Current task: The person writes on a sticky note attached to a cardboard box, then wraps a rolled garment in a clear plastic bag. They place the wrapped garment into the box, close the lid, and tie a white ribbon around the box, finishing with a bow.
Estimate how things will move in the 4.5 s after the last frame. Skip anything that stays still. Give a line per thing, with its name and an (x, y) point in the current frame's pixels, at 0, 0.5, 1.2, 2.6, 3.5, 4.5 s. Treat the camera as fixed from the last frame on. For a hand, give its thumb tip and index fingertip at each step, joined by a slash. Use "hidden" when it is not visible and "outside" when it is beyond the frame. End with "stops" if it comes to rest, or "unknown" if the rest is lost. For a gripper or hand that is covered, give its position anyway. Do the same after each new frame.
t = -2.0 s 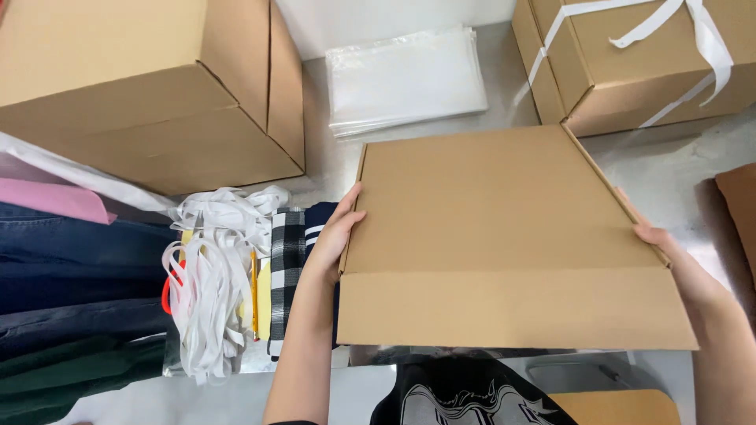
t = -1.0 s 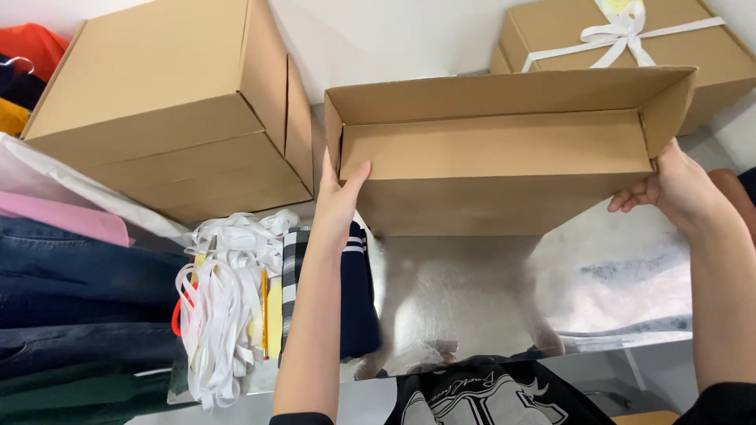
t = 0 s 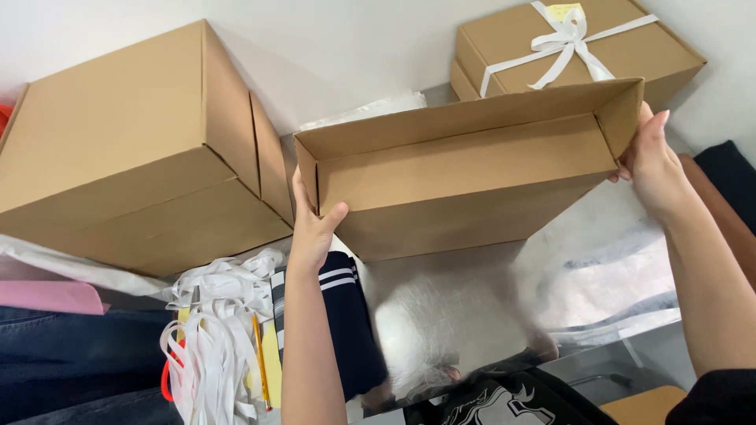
flat brown cardboard mailer box: (463, 177) (464, 179) (470, 173) (486, 215) (486, 267) (423, 310)
left hand: (344, 201)/(308, 156) (347, 195)/(311, 160) (328, 193)/(314, 155) (336, 238)/(316, 190) (386, 277)/(371, 248) (257, 353)/(250, 346)
right hand: (662, 112)/(595, 113) (633, 117)/(611, 103) (639, 101)/(607, 133) (621, 188)/(588, 159) (593, 255)/(581, 240) (387, 287)/(381, 257)

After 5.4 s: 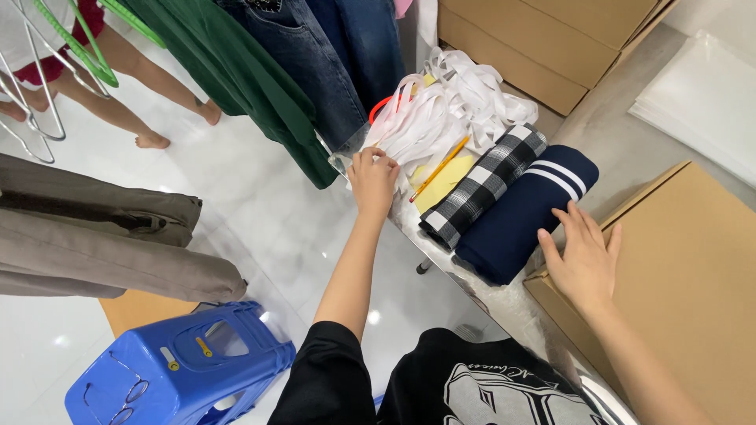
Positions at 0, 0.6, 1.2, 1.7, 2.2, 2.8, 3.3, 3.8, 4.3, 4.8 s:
long white ribbon strip: hidden (405, 139) (389, 90) (397, 111) (205, 116) (352, 171) (474, 151) (583, 160) (630, 277) (655, 292)
left hand: (396, 169)/(393, 167) (408, 145)/(401, 144) (370, 75)/(372, 73) (345, 58)/(336, 33) outside (346, 132)/(368, 94) (422, 35)/outside outside (428, 111)/(433, 107) outside
right hand: (542, 232)/(552, 213) (541, 231)/(552, 216) (540, 222)/(542, 204) (384, 188)/(382, 160) (427, 166)/(420, 177) (463, 169)/(451, 154) (490, 248)/(489, 187) (664, 290)/(671, 316) outside outside

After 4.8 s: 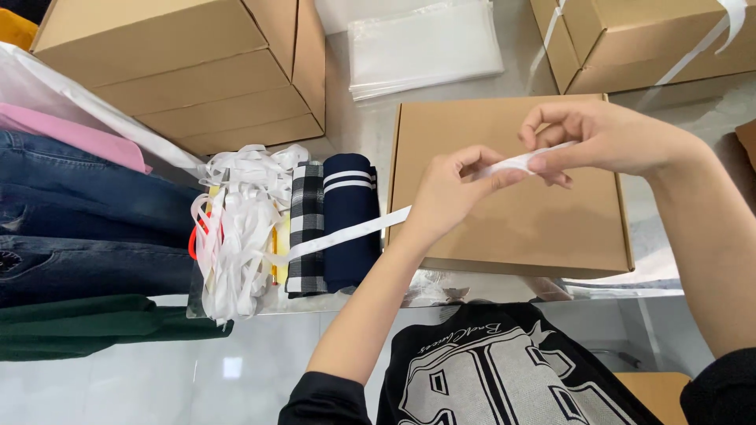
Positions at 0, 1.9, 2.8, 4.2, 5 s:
flat brown cardboard mailer box: (508, 195) (508, 195) (508, 195) (508, 195) (509, 178)
long white ribbon strip: (396, 217) (508, 163) (501, 206) (512, 182) (509, 182)
left hand: (522, 174)/(508, 181) (339, 165)/(330, 177) (406, 167)/(392, 148) (387, 168)/(384, 189) (394, 176)/(397, 192)
right hand: (528, 166)/(535, 159) (706, 152)/(716, 167) (611, 207)/(611, 195) (643, 178)/(645, 181) (629, 183)/(621, 190)

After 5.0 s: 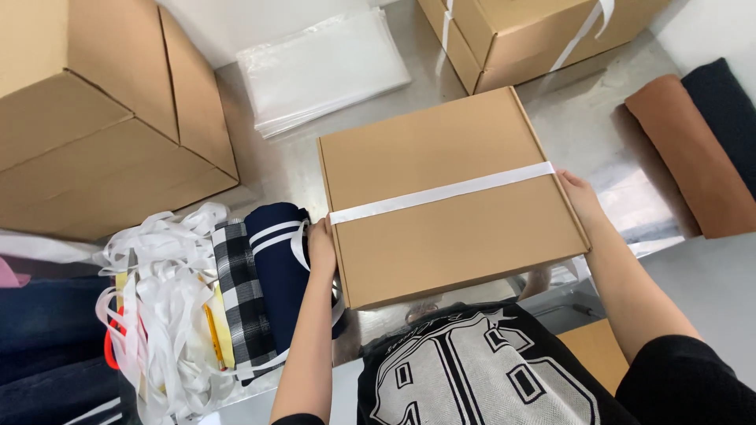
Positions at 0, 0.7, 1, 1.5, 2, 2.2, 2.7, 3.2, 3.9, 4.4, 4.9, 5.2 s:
flat brown cardboard mailer box: (443, 195) (475, 121) (473, 118) (467, 166) stops
long white ribbon strip: (443, 192) (595, 180) (584, 171) (560, 172) (535, 201) (520, 204) (472, 210) (476, 211) (489, 198) (480, 212) (467, 215) (417, 207)
left hand: (327, 212)/(335, 226) (318, 169)/(323, 188) (316, 176)/(326, 197) (343, 213)/(348, 205) (396, 237)/(398, 220) (445, 237)/(450, 220) (519, 224)/(506, 228) (518, 219)/(493, 256) (505, 249)/(511, 216) (473, 202)/(501, 209) (473, 203)/(497, 204) (465, 209)/(479, 199)
right hand: (549, 170)/(544, 176) (593, 119)/(592, 124) (596, 109)/(595, 117) (563, 144)/(565, 150) (536, 180)/(527, 181) (518, 193)/(509, 197) (496, 214)/(498, 222) (521, 235)/(520, 219) (526, 194)/(575, 227) (670, 293)/(678, 314) (514, 201)/(514, 210) (429, 210)/(432, 214)

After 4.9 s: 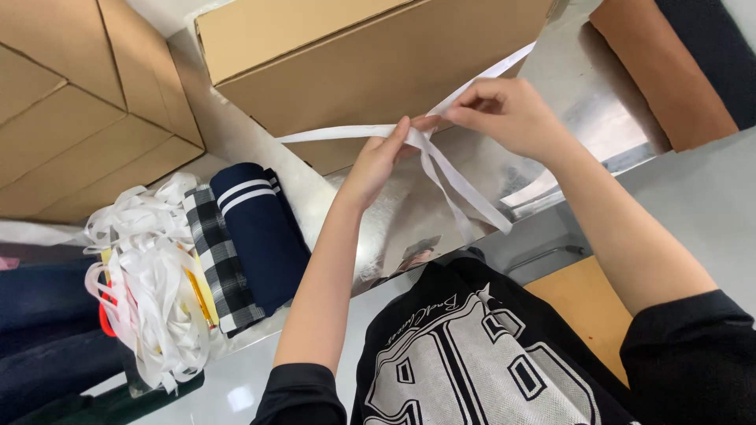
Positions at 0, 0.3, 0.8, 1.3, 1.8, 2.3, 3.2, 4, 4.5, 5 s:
long white ribbon strip: (408, 133) (359, 133) (360, 130) (382, 127) (405, 143) (384, 139) (376, 135) (405, 123) (395, 115) (405, 128)
left hand: (409, 118)/(440, 121) (409, 131)/(424, 120) (425, 155)/(415, 159) (402, 137)/(415, 133) (409, 141)/(402, 129) (381, 128)/(375, 127) (367, 135)/(367, 131) (376, 160)/(377, 164) outside unknown
right hand: (450, 111)/(452, 121) (368, 132)/(376, 139) (366, 129)/(378, 138) (394, 122)/(410, 130) (426, 140)/(427, 135) (410, 158)/(407, 154) (411, 147)/(414, 153) (417, 119)/(420, 122) (415, 121)/(446, 128) (420, 124)/(434, 136)

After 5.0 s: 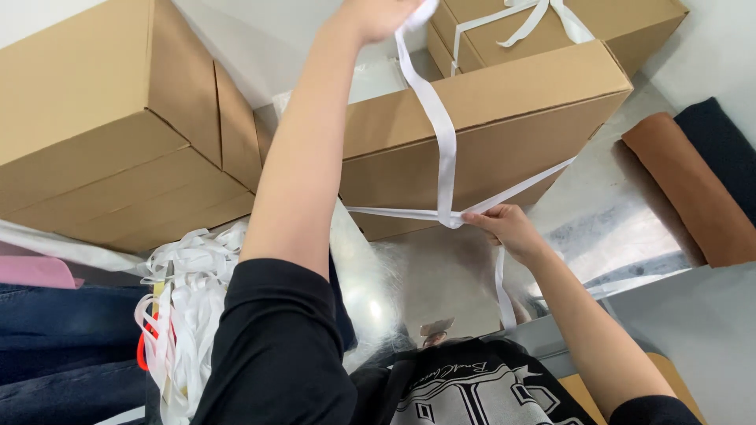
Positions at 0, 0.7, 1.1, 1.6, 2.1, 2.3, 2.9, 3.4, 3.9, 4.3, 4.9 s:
flat brown cardboard mailer box: (467, 142) (467, 142) (467, 142) (467, 142) (467, 142) (467, 142) (467, 142) (462, 144) (468, 129) (473, 117) (472, 166)
long white ribbon strip: (450, 217) (449, 220) (461, 218) (458, 212) (457, 200) (455, 194) (454, 188) (453, 195) (454, 175) (445, 163) (406, 225)
right hand: (464, 215)/(476, 227) (466, 218)/(470, 224) (471, 217)/(479, 228) (466, 217)/(475, 232) (462, 212)/(459, 222) (458, 208)/(461, 222) (453, 209)/(455, 217) (452, 227)/(452, 230) (458, 245)/(451, 246) (482, 232)/(503, 242) (482, 181)/(454, 189)

